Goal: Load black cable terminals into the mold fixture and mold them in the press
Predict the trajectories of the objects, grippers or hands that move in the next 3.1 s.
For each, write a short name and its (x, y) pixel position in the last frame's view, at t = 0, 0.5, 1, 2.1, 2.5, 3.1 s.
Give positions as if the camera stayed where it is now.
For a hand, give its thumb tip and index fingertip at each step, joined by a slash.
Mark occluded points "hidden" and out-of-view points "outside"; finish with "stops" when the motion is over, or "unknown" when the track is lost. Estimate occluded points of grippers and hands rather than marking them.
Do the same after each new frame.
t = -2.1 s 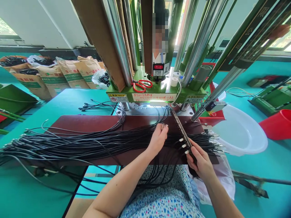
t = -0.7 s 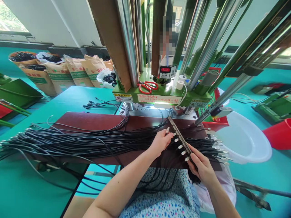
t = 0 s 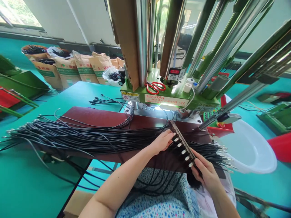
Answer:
metal fixture bar: (183, 143) (179, 143) (193, 141) (168, 124) stops
bunch of black cables with metal terminals: (169, 166) (166, 167) (175, 163) (171, 146) (170, 146) (168, 148)
left hand: (175, 133)/(172, 138) (172, 134)/(170, 137) (169, 139)/(168, 135) (151, 119)/(150, 119) (151, 121)/(150, 121) (150, 122)/(150, 122)
right hand: (195, 158)/(188, 148) (190, 160)/(185, 149) (206, 155)/(199, 147) (183, 123)/(180, 122) stops

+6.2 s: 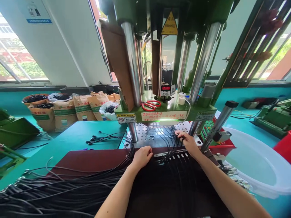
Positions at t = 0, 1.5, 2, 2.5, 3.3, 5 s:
metal fixture bar: hidden hidden hidden (166, 125) (168, 142) hidden
bunch of black cables with metal terminals: (178, 177) (180, 166) (180, 166) (180, 166) (180, 175) (161, 144)
bunch of black cables with molded ends: (172, 144) (170, 144) (177, 148) (168, 179) (105, 140) (109, 138)
left hand: (151, 153)/(151, 154) (168, 134)/(168, 129) (173, 134)/(182, 139) (172, 175)/(173, 189) (107, 135)/(103, 136) (167, 139)/(165, 143)

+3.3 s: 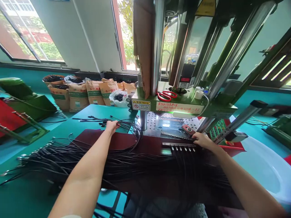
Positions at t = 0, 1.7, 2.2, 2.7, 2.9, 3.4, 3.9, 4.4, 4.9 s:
bunch of black cables with metal terminals: (186, 167) (172, 135) (170, 137) stops
left hand: (119, 120)/(116, 120) (178, 132)/(175, 135) (171, 126)/(171, 130) (161, 124)/(162, 122) (162, 122)/(163, 120) (166, 121)/(167, 121) (172, 121)/(172, 121) (171, 121)/(171, 121) (174, 123)/(172, 118)

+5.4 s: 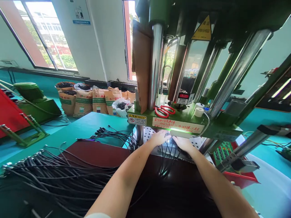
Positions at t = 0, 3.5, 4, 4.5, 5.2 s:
bunch of black cables with metal terminals: (167, 161) (162, 169) stops
left hand: (170, 136)/(168, 132) outside/(106, 211) outside (185, 205)/(183, 190) (183, 190)/(183, 194)
right hand: (174, 137)/(173, 137) outside outside outside outside

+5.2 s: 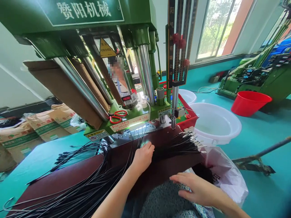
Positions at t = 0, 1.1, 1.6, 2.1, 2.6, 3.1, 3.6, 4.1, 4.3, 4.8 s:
bunch of black cables with metal terminals: hidden (178, 140) (188, 140) (192, 154) (189, 152) (185, 146) (186, 151) (175, 175) (174, 176) (180, 171)
left hand: (151, 150)/(153, 152) (175, 140)/(173, 145) (185, 136)/(185, 142) (172, 145)/(169, 145) (170, 141)/(169, 143) (175, 148)/(175, 153) (177, 157)/(176, 168) (178, 162)/(183, 168) (178, 158)/(182, 167) (182, 144)/(186, 152)
right hand: (182, 193)/(170, 179) (185, 133)/(184, 131) (192, 133)/(189, 128) (203, 145)/(196, 144) (200, 142)/(195, 142) (200, 136)/(194, 131) (206, 135)/(200, 131) (172, 155)/(163, 153) (166, 142)/(157, 142) (167, 144)/(159, 148)

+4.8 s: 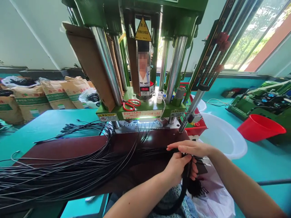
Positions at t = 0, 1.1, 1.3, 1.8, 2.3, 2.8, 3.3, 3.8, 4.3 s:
metal fixture bar: hidden (169, 146) (171, 147) (167, 145) (167, 145) (171, 145) (163, 146) (165, 148) (160, 149)
bunch of black cables with metal terminals: (186, 179) (159, 183) (160, 184) (158, 187) (158, 186) (159, 184) (160, 186) (159, 185) (156, 188)
left hand: (194, 152)/(195, 161) (171, 155)/(166, 158) (175, 157)/(168, 160) (173, 160)/(168, 163) (172, 161)/(168, 162) (160, 149)/(160, 153) (168, 158)/(165, 160) unknown
right hand: (178, 147)/(168, 148) (175, 151)/(170, 147) (176, 150)/(171, 146) (174, 154)/(170, 147) (173, 155)/(170, 148) (176, 152)/(172, 146) (171, 156)/(167, 150) (172, 155)/(168, 150) (169, 159)/(165, 152)

